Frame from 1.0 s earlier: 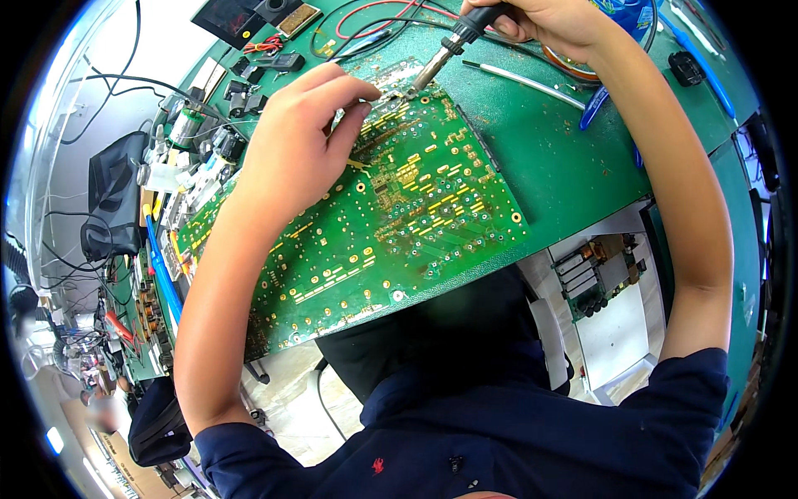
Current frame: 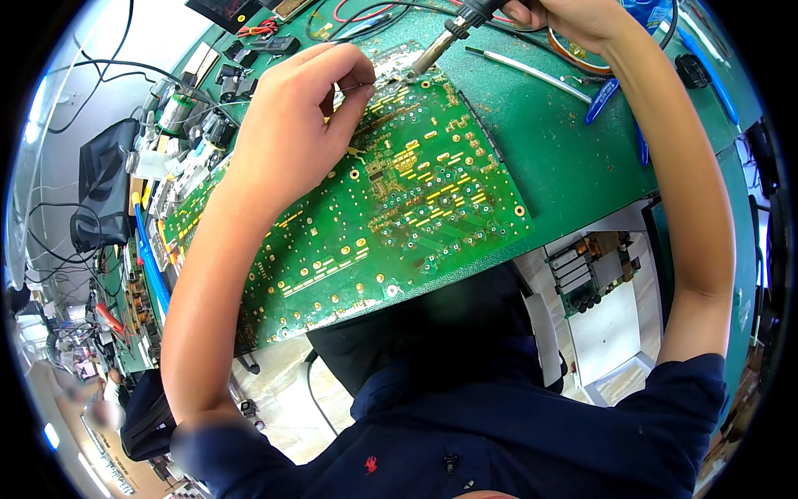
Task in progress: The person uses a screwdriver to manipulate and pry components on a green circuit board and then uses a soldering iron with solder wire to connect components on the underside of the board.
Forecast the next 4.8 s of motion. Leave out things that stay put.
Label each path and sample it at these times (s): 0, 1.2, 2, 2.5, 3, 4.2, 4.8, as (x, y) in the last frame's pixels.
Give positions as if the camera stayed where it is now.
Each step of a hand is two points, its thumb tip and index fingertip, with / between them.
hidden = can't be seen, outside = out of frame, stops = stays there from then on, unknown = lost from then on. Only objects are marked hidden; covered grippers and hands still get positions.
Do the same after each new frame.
soldering iron: (460, 24) (457, 24) (490, 23) (502, 23) (503, 22) (500, 26) (496, 28)
thin solder wire: (382, 81) (302, 133) (283, 132) stops
left hand: (363, 90)/(360, 80) (307, 152)/(307, 127) (355, 322)/(279, 251) (363, 314)/(282, 248) (323, 284)/(285, 242) stops
right hand: outside outside outside outside outside outside/(518, 2) outside/(503, 5)

